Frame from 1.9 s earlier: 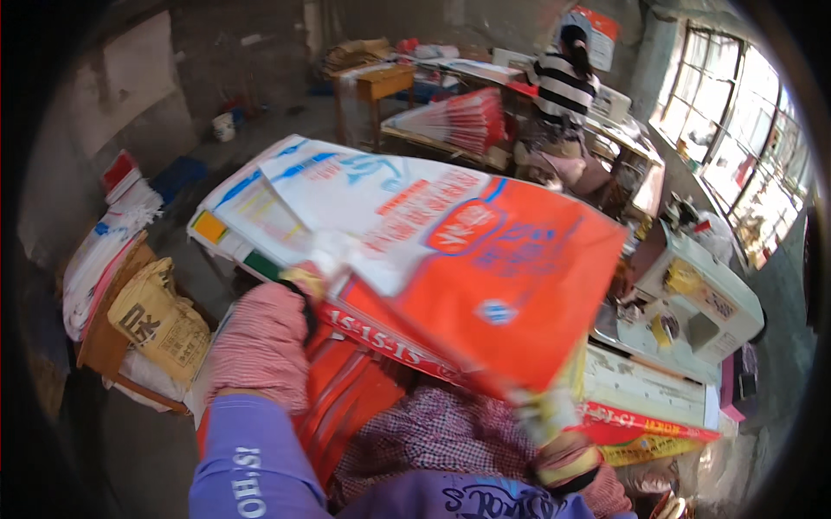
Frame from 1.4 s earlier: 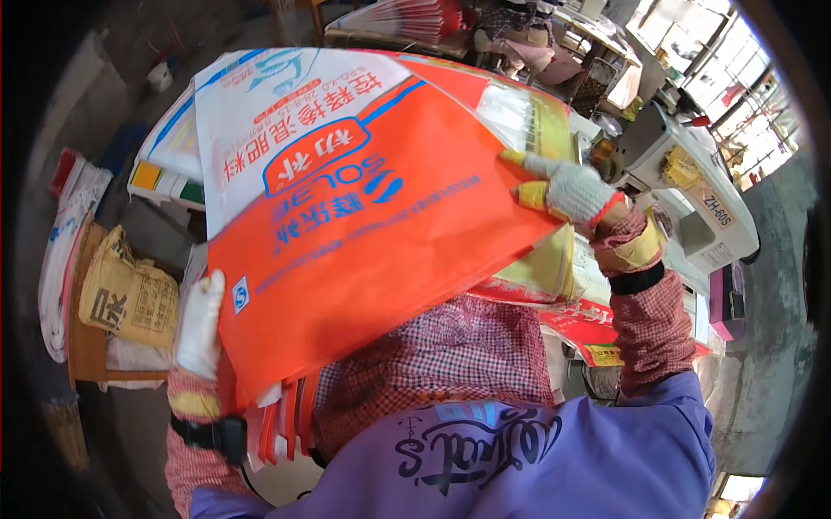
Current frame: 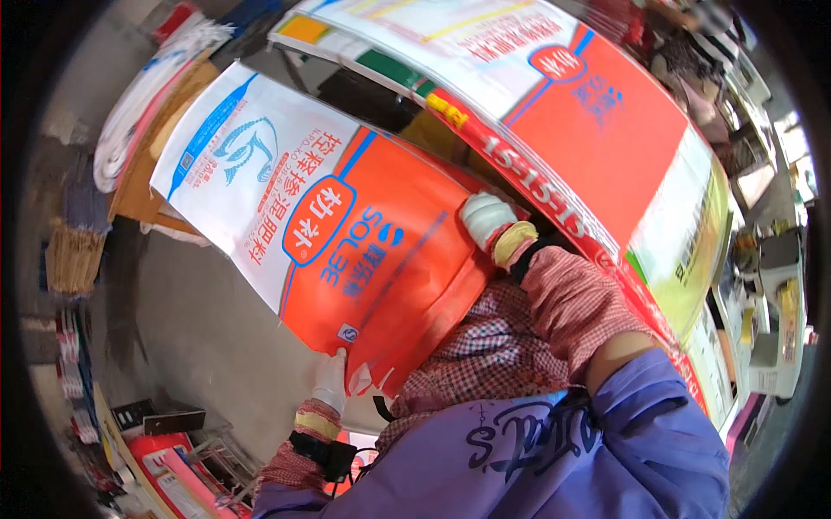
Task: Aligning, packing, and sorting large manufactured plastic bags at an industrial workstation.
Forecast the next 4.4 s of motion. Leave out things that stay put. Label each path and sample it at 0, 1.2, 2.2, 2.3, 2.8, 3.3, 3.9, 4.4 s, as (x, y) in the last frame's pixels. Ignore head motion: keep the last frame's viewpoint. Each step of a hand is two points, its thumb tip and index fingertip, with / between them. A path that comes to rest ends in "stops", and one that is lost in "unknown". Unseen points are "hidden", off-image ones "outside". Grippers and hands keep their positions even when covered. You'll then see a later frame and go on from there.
orange and white fertilizer bag: (325, 227) (348, 213) (549, 228) (549, 228) (549, 228) (549, 228) (549, 228) hidden
orange and white fertilizer bag: (558, 71) (558, 71) (565, 76) (565, 76) (580, 117) (591, 142) (575, 148) (535, 213)
left hand: (332, 346)/(331, 342) (355, 350)/(346, 361) (656, 215)/(653, 201) (645, 218)/(640, 206) (600, 326)/(601, 325) (667, 96)/(671, 96) (680, 123)/(689, 116) (739, 257)/(753, 260)
right hand: (478, 218)/(475, 215) (504, 215)/(516, 210) (579, 323)/(574, 308) (616, 320)/(610, 308) (663, 263)/(647, 266) (677, 283)/(678, 282) (713, 225)/(698, 208) (680, 186)/(652, 181)

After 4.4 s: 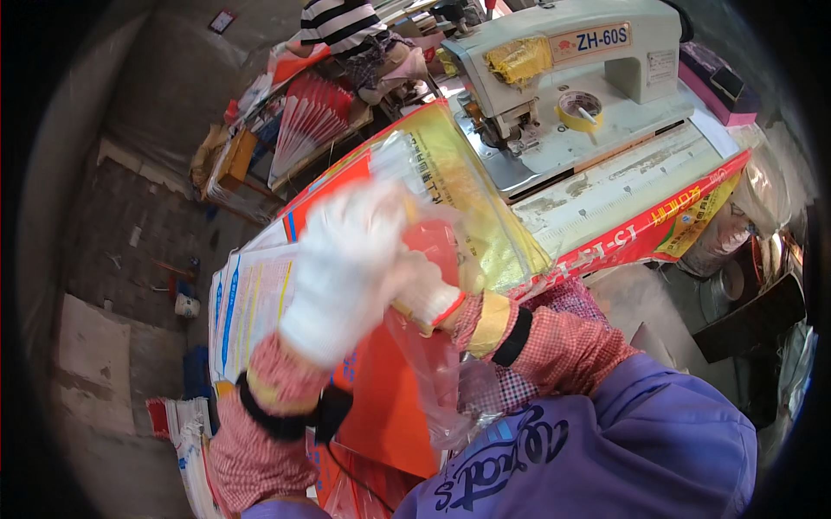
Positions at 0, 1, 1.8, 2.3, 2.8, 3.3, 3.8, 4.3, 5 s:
orange and white fertilizer bag: (370, 370) (367, 282) (370, 288) (446, 335) (443, 316) (444, 279) (417, 295) (375, 216) (382, 216)
left hand: (396, 241)/(398, 223) (332, 25)/(328, 24) (362, 38)/(357, 42) (453, 148)/(454, 148) (467, 141)/(467, 138) (432, 111)/(434, 112) (561, 172)/(548, 155) (519, 374)/(464, 336) (516, 393)/(506, 377)
right hand: (362, 259)/(370, 268) (471, 351)/(446, 333) (480, 231)/(480, 242) (571, 285)/(563, 289) (579, 290)/(575, 272) (543, 225)/(545, 232) (516, 184)/(516, 180) (511, 201)/(511, 195) (510, 202)/(516, 204)

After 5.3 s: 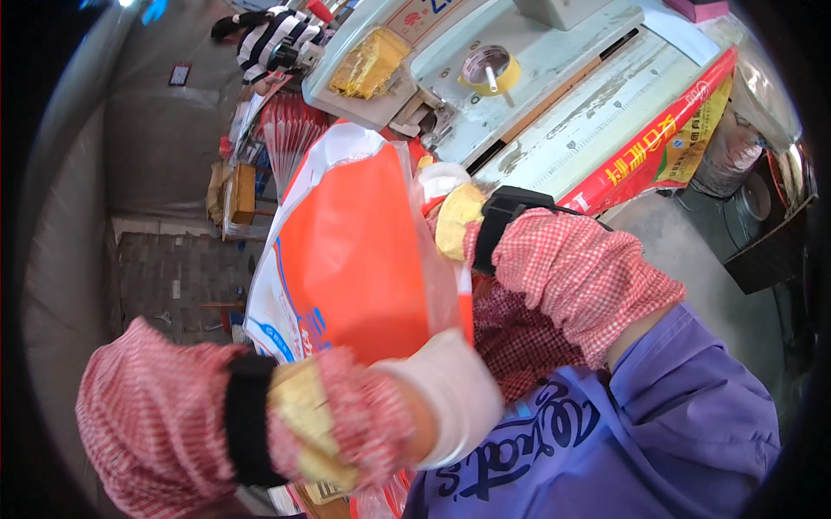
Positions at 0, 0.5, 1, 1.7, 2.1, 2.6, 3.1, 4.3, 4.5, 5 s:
orange and white fertilizer bag: (344, 259) (360, 236) (329, 221) (341, 252) (325, 229) (288, 177) (270, 222) (315, 342) (317, 342) (367, 312)
left hand: (406, 460)/(395, 441) (333, 246)/(325, 236) (294, 187)/(278, 170) (331, 221)/(347, 187) (466, 345)/(458, 340) (382, 154)/(381, 153) (180, 287)/(147, 270) (283, 383)/(279, 377) (276, 328)/(276, 316) (326, 248)/(336, 249)
right hand: (428, 181)/(435, 182) (430, 176)/(440, 178) (437, 166)/(448, 175) (433, 211)/(443, 213) (442, 189)/(446, 183) (409, 171)/(401, 171) (351, 243)/(357, 237) (358, 284)/(354, 253) (342, 226)/(347, 196) (441, 266)/(443, 259)

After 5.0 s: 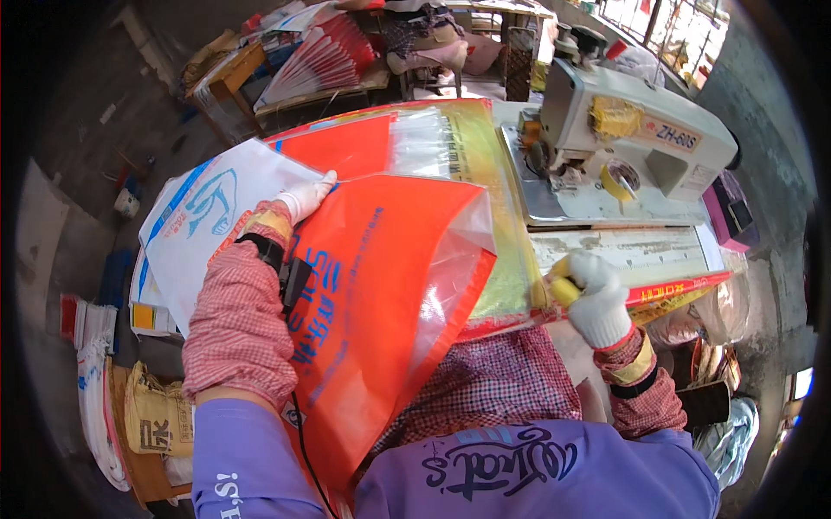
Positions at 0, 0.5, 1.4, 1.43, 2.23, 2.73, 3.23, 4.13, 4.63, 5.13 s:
orange and white fertilizer bag: (325, 272) (267, 352) (165, 447) (155, 431) (234, 442) (236, 437) (242, 430) (253, 427) (253, 421) (261, 415)
left hand: (338, 179)/(337, 187) (363, 404)/(373, 374) (159, 466)/(159, 450) (135, 466)/(135, 452) (314, 504)/(321, 513) (325, 502)/(326, 514) (334, 500)/(335, 513) (334, 506)/(348, 503) (324, 494)/(337, 491) (339, 479)/(319, 484)
right hand: (545, 286)/(551, 282) (395, 291)/(394, 279) (344, 242)/(329, 216) (305, 243)/(289, 214) (314, 337)/(326, 332) (317, 349)/(328, 345) (358, 350)/(364, 342) (358, 348)/(361, 340) (358, 350)/(360, 343) (339, 356)/(337, 347)

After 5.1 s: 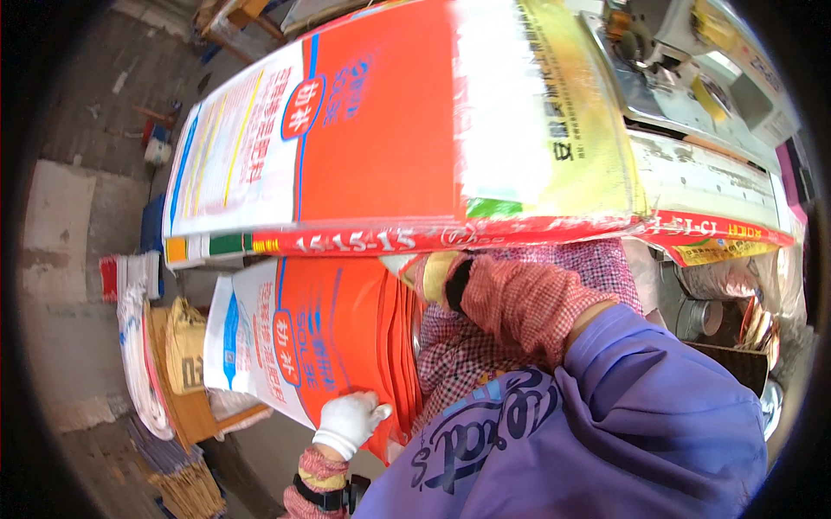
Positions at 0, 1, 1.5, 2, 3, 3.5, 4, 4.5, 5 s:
orange and white fertilizer bag: (305, 340) (331, 383) stops
orange and white fertilizer bag: (312, 117) (318, 124) (314, 134) (328, 161) (342, 199) (307, 181) (378, 134) (389, 136) (407, 130)
left hand: (392, 407)/(369, 413) (456, 215)/(462, 210) (445, 111)/(446, 128) (319, 111)/(308, 114) outside outside unknown
right hand: (397, 263)/(394, 253) (521, 132)/(508, 143) (444, 160)/(460, 152) (397, 132)/(389, 118) (367, 83)/(372, 60) (389, 102)/(378, 109) (488, 287)/(465, 269) (631, 161)/(645, 127) (606, 184)/(600, 176)

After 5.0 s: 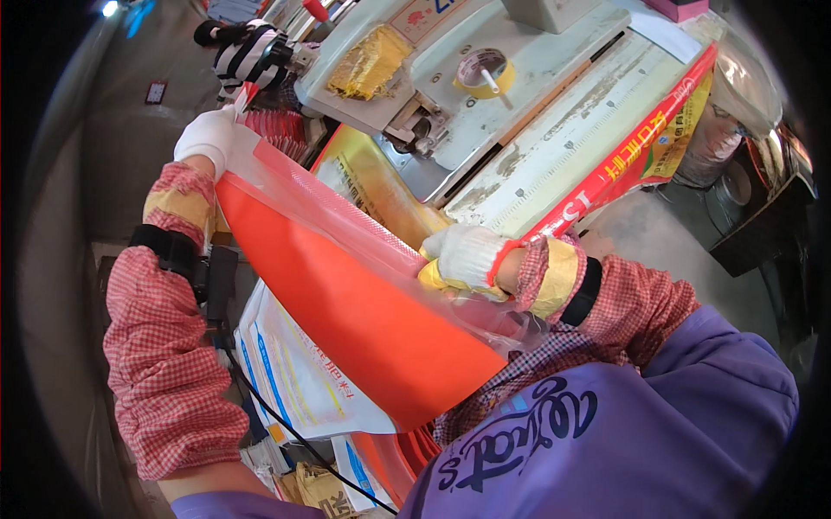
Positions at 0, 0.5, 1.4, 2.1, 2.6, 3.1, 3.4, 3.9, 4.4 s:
orange and white fertilizer bag: (344, 311) (382, 322) (406, 297) (377, 255) (347, 180) (344, 246) (360, 259) (331, 251) (329, 254)
left hand: (226, 117)/(225, 123) (288, 117)/(281, 116) (385, 154)/(391, 141) (314, 107)/(319, 98) (507, 254)/(519, 191) (386, 440)/(379, 422) (513, 422)/(503, 410) (404, 403)/(400, 397) (439, 376)/(432, 373)
right hand: (433, 287)/(437, 275) (372, 310)/(365, 287) (565, 304)/(555, 284) (463, 295)/(455, 303) (440, 186)/(439, 181) (454, 210)/(439, 205) (452, 247)/(463, 241) (436, 207)/(436, 199) (429, 196)/(433, 198)

